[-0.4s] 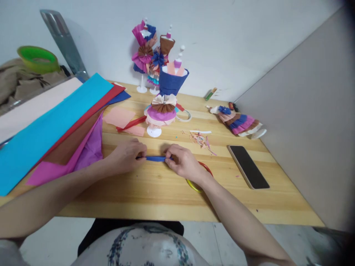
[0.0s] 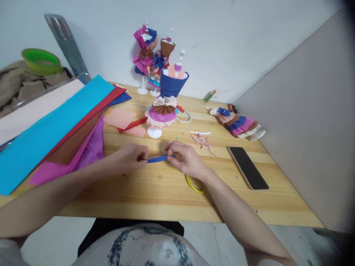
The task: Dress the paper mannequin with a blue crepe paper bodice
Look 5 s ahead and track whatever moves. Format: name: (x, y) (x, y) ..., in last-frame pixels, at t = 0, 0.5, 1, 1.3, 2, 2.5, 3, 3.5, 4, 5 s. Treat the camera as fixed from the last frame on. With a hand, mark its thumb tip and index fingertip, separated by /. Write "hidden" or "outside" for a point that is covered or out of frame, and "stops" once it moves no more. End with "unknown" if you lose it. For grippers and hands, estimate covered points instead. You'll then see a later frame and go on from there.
pleated blue crepe paper strip: (157, 159) (153, 152) (153, 148) (153, 149) (143, 152) (147, 145) (144, 151) (147, 150) (144, 151) (146, 156)
left hand: (143, 161)/(142, 163) (151, 159)/(145, 157) (148, 153)/(151, 151) (150, 153)/(143, 151) (144, 141)/(147, 148) (148, 143)/(147, 145) (149, 143)/(143, 146) (150, 144)/(145, 148) unknown
right hand: (169, 157)/(170, 159) (182, 135)/(174, 134) unknown

